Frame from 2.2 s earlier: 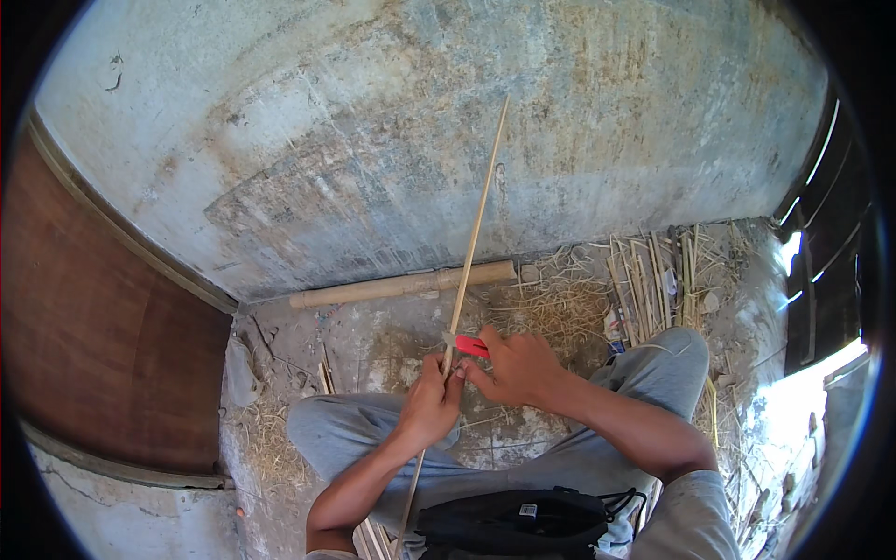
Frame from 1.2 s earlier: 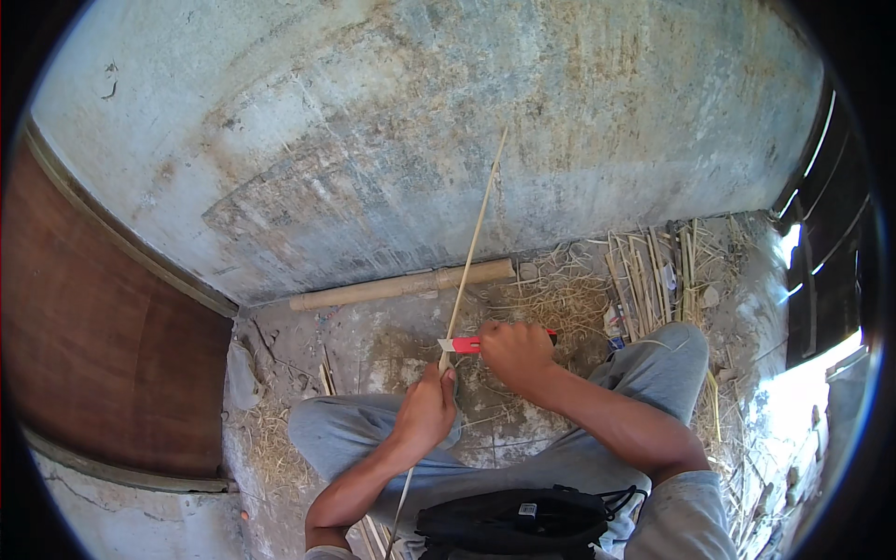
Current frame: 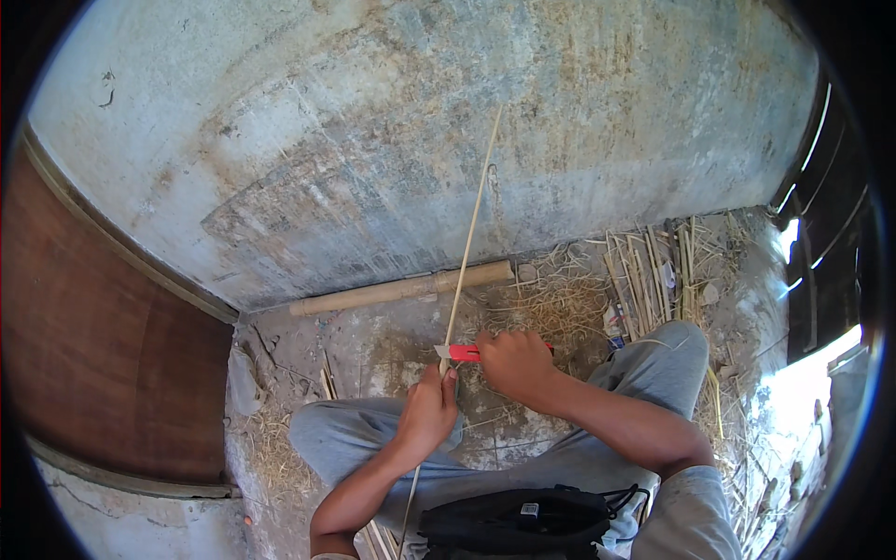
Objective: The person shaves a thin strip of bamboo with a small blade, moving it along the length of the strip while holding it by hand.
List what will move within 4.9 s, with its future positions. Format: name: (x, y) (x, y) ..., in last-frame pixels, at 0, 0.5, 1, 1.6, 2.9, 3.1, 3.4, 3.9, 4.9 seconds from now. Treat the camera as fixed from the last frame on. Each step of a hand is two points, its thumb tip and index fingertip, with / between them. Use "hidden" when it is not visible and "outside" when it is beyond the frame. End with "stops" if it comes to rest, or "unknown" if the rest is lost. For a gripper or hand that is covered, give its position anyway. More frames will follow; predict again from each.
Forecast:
thin bamboo strip: (444, 364) (452, 372) (438, 380) (443, 402) (427, 394) (428, 401) (425, 412) (361, 403) (406, 282)
red utility knife: (470, 353) (487, 319) (475, 326) (489, 306) (493, 295) (503, 285) (508, 281) (525, 303) (572, 232)
left hand: (452, 373)/(444, 379) (458, 385)/(449, 384) (444, 401)/(435, 405) (445, 428)/(436, 430) (391, 508)/(385, 494) (388, 518)/(382, 503) (378, 530)/(375, 521) (361, 523)/(365, 520) (400, 300)/(391, 270)
right hand: (490, 355)/(494, 348) (507, 322)/(511, 319) (494, 326)/(498, 321) (510, 308)/(513, 305) (513, 298)/(515, 295) (519, 289)/(521, 289) (527, 286)/(528, 286) (535, 317)/(545, 311) (541, 241)/(555, 222)

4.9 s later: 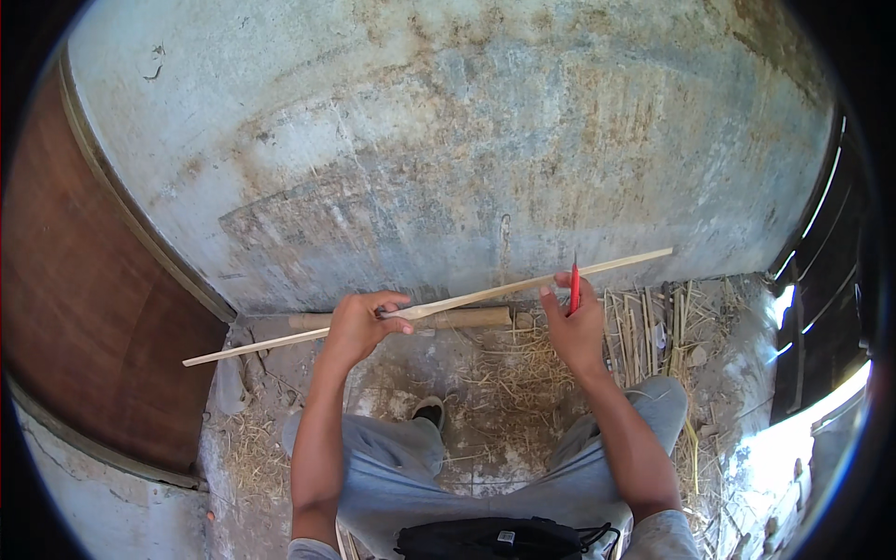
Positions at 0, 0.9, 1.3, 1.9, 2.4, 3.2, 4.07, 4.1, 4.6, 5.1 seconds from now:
thin bamboo strip: (417, 312) (470, 300) (467, 300) (472, 292) (481, 287) (475, 291) (602, 202) (611, 202) (600, 232) (549, 282)
red utility knife: (575, 287) (567, 287) (583, 283) (595, 283) (605, 284) (597, 290) (543, 322) (544, 320) (557, 326) (503, 365)
left hand: (409, 328)/(404, 299) (380, 318)/(356, 280) (368, 310)/(351, 297) (373, 305)/(359, 312) (372, 307)/(362, 317) (355, 299)/(342, 298) (475, 356)/(459, 321) (484, 362)/(473, 331) (452, 389)/(462, 396) (459, 387)/(465, 385)
right hand: (546, 292)/(561, 276) (542, 301)/(570, 301) (552, 294)/(581, 296) (570, 288)/(594, 283) (577, 283)/(601, 283) (571, 285)/(594, 276) (512, 314)/(531, 319) (512, 313)/(535, 324) (525, 312)/(528, 316) (476, 363)/(495, 372)

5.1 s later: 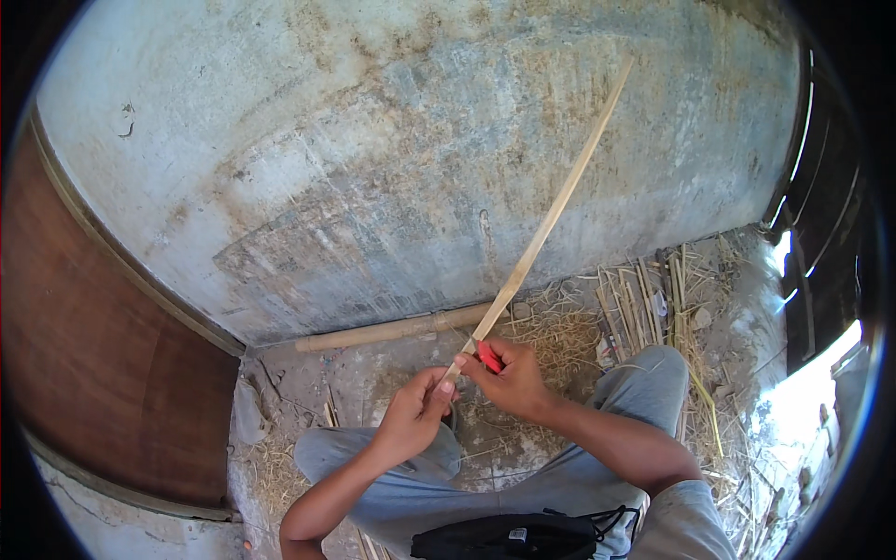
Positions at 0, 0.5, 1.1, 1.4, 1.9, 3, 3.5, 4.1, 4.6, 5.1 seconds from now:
thin bamboo strip: (521, 270) (479, 317) (475, 314) (478, 322) (449, 334) (448, 392) (448, 392) (443, 405) (434, 403) (442, 408)
red utility knife: (489, 357) (488, 362) (472, 371) (479, 363) (455, 387) (450, 434) (456, 416) (483, 351) (475, 392) (469, 394)
left hand: (447, 384)/(456, 382) (439, 414)/(454, 418) (434, 409)/(453, 417) (438, 413)/(454, 428) (425, 427)/(440, 441) (424, 478)/(432, 492) (422, 478)/(431, 495) (413, 487)/(421, 505) (406, 487)/(421, 498) (416, 478)/(434, 486)
right hand: (461, 359)/(483, 365) (457, 368)/(465, 367) (452, 391)/(470, 369) (476, 378)/(488, 362) (456, 403)/(469, 380) (446, 446)/(466, 427) (454, 429)/(475, 410) (504, 348)/(525, 346) (470, 398)/(476, 389) (463, 406)/(473, 394)

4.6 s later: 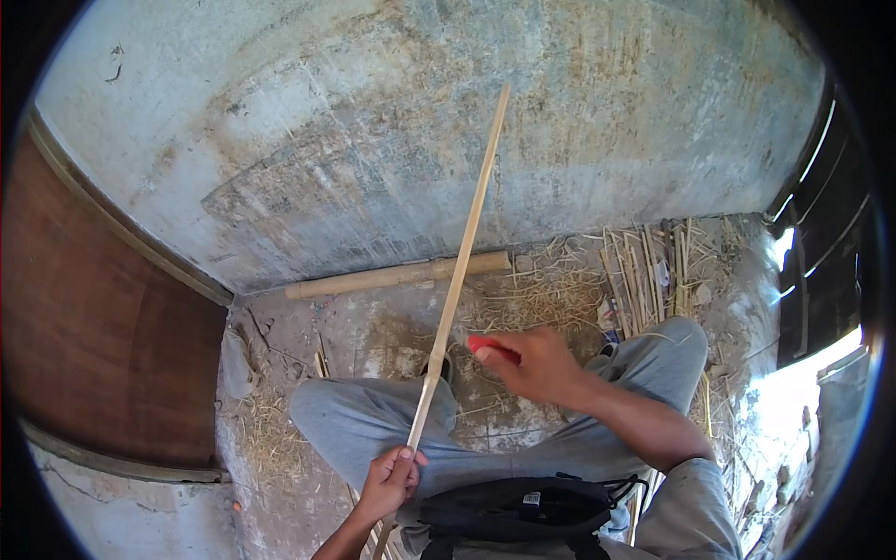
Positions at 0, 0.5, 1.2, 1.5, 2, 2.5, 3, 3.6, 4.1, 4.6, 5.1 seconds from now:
thin bamboo strip: (437, 357) (446, 363) (446, 370) (444, 379) (450, 401) (439, 378) (439, 386) (432, 395) (441, 411) stops
red utility knife: (487, 346) (481, 348) (483, 345) (484, 341) (534, 276) (472, 356) (480, 340) (473, 343) (486, 343) (478, 354) (529, 283)
left hand: (405, 449)/(421, 461) (418, 440)/(436, 448) (416, 447)/(436, 456) (414, 453)/(433, 463) (406, 475)/(420, 489) (410, 459)/(428, 474) (406, 469)/(421, 482) (402, 481)/(416, 491) (395, 491)/(410, 505) (396, 485)/(411, 496) (389, 506)/(391, 519)
right hand: (483, 353)/(487, 343) (475, 362)/(484, 348) (477, 360)/(490, 344) (477, 355)/(491, 337) (523, 283)/(530, 278) (466, 369)/(483, 356) (476, 354)/(491, 337) (468, 355)/(486, 338) (483, 350)/(493, 344) (475, 363)/(488, 347) (521, 289)/(532, 285)

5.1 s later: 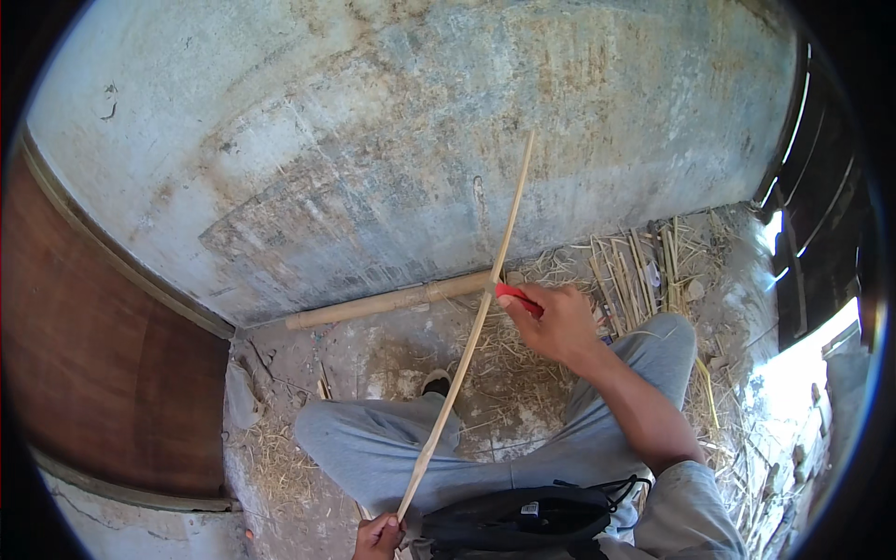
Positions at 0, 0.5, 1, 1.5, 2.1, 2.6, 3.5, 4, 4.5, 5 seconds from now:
thin bamboo strip: (440, 423) (435, 421) (461, 419) (409, 413) (449, 405) (450, 404) (456, 397) (444, 399) (440, 401) (438, 408)
red utility knife: (514, 295) (506, 294) (561, 242) (576, 217) (545, 257) (546, 263) (531, 254) (525, 248) (506, 255) (497, 274)
left hand: (396, 519)/(400, 532) (390, 528)/(394, 543) (384, 547)/(388, 557) (356, 549)/outside (367, 539)/(370, 552) (380, 532)/(376, 537) (488, 326)/(496, 328) (460, 333)/(481, 336) (451, 337)/(475, 343) (454, 337)/(477, 346)
right hand: (506, 302)/(517, 297) (498, 304)/(511, 299) (549, 245)/(559, 254) (570, 219)/(573, 238) (510, 258)/(508, 268) (516, 263)/(517, 276) (504, 263)/(504, 270) (526, 255)/(526, 243) (511, 264)/(511, 248) (501, 280)/(502, 267)

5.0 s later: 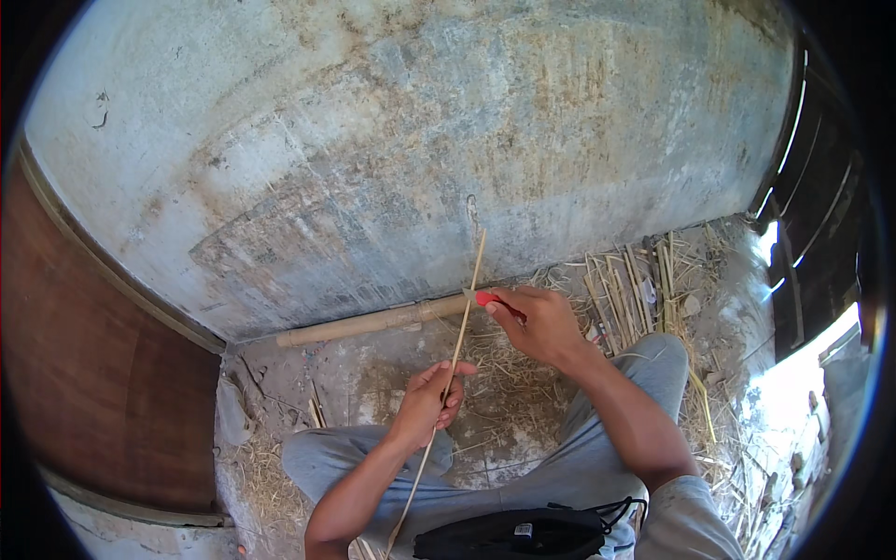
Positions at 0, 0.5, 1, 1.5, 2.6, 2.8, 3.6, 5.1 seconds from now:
thin bamboo strip: (431, 437) (435, 441) (430, 446) (440, 445) (427, 456) (425, 458) (440, 456) (424, 419)
red utility knife: (491, 301) (496, 299) (493, 295) (536, 251) (479, 335) (475, 341) (479, 340) (463, 355)
left hand: (447, 364)/(471, 374) (456, 368)/(470, 369) (450, 372)/(465, 376) (458, 394)/(474, 404) (451, 377)/(457, 370) (451, 378)/(455, 370) (473, 404)/(466, 384) (435, 371)/(455, 373)
right hand: (495, 307)/(496, 294) (496, 307)/(502, 294) (493, 304)/(503, 292) (535, 261)/(541, 258) (476, 342)/(481, 335) (472, 347)/(477, 339) (464, 348)/(470, 358) (460, 367)/(471, 346)

